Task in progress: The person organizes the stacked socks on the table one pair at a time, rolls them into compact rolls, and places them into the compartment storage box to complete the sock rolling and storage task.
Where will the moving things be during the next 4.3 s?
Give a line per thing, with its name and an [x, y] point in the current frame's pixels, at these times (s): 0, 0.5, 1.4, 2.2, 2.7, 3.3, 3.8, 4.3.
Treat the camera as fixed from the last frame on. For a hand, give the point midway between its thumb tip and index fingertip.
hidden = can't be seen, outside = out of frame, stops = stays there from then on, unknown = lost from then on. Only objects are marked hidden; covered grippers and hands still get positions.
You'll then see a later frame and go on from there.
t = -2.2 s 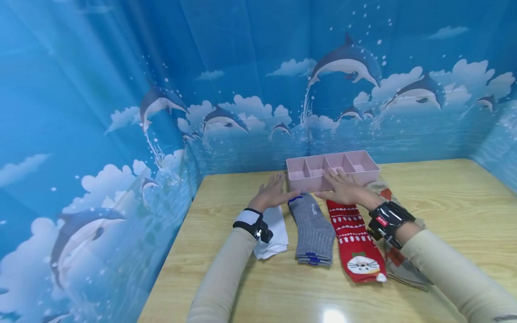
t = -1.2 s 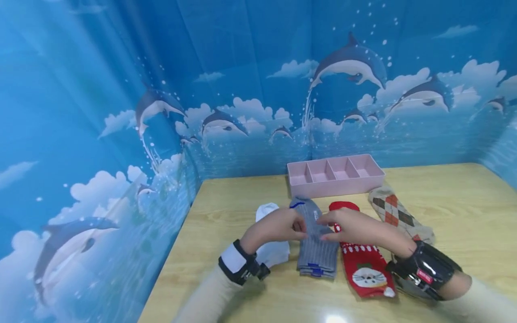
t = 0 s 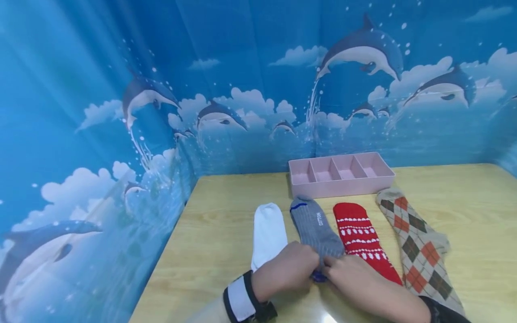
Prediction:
left hand: [307, 277] [307, 275] [313, 264] [307, 275] [312, 286] [310, 284] [306, 282] [308, 276]
right hand: [325, 277] [322, 272] [325, 279] [325, 282] [322, 293] [323, 286] [326, 286] [321, 275]

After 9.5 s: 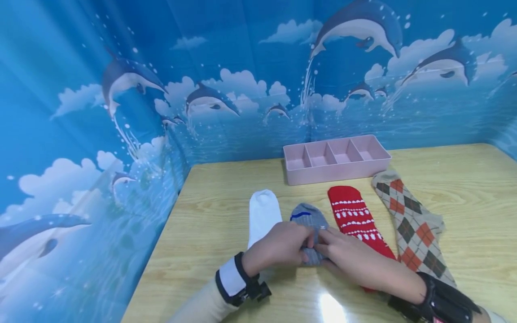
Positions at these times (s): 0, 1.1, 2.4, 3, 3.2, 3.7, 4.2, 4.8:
left hand: [306, 255] [301, 253] [308, 251] [310, 252] [313, 251] [311, 253] [316, 246] [317, 246]
right hand: [315, 258] [316, 256] [318, 248] stops

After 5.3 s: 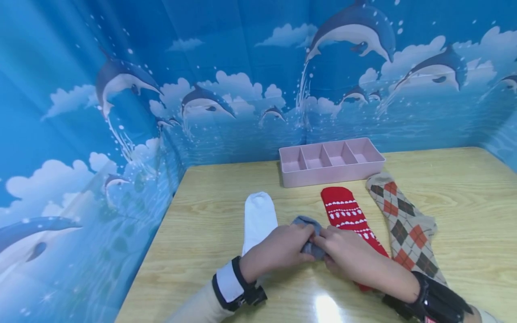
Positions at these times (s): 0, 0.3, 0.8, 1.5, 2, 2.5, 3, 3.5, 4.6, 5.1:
left hand: [313, 250] [312, 250] [309, 250] [307, 249] [307, 250] [312, 252] [309, 251] [309, 244] stops

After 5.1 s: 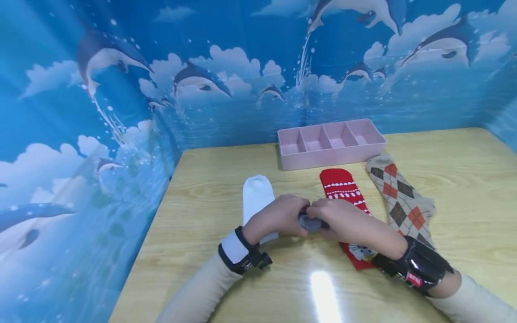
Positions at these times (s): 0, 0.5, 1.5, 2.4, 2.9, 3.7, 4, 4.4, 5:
gray sock pair with blue accents: [311, 222] [313, 217] [310, 215] [310, 209] [311, 211] [313, 212] [313, 213] [312, 197] [300, 128]
left hand: [307, 226] [307, 224] [306, 212] [306, 209] [306, 213] [309, 214] [308, 216] [310, 199] [283, 143]
right hand: [314, 228] [312, 219] [314, 219] [313, 208] [313, 214] [316, 218] [314, 221] [306, 199] [307, 133]

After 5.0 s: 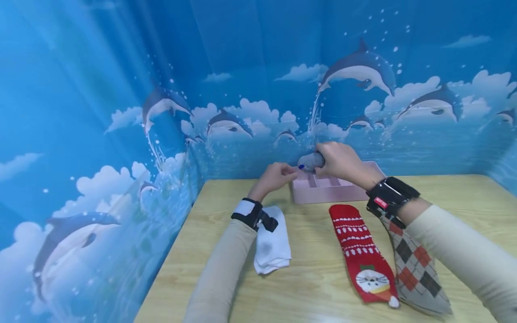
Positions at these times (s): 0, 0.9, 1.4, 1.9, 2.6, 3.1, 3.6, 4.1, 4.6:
gray sock pair with blue accents: [311, 161] [296, 176] [296, 178] [296, 177] [297, 177] [298, 179] [309, 175] stops
left hand: [296, 174] [290, 181] [291, 179] [291, 180] [291, 180] [291, 179] [305, 183] [347, 229] [363, 278]
right hand: [317, 166] [300, 174] [298, 178] [298, 184] [302, 187] [302, 187] [315, 193] [348, 237] [367, 282]

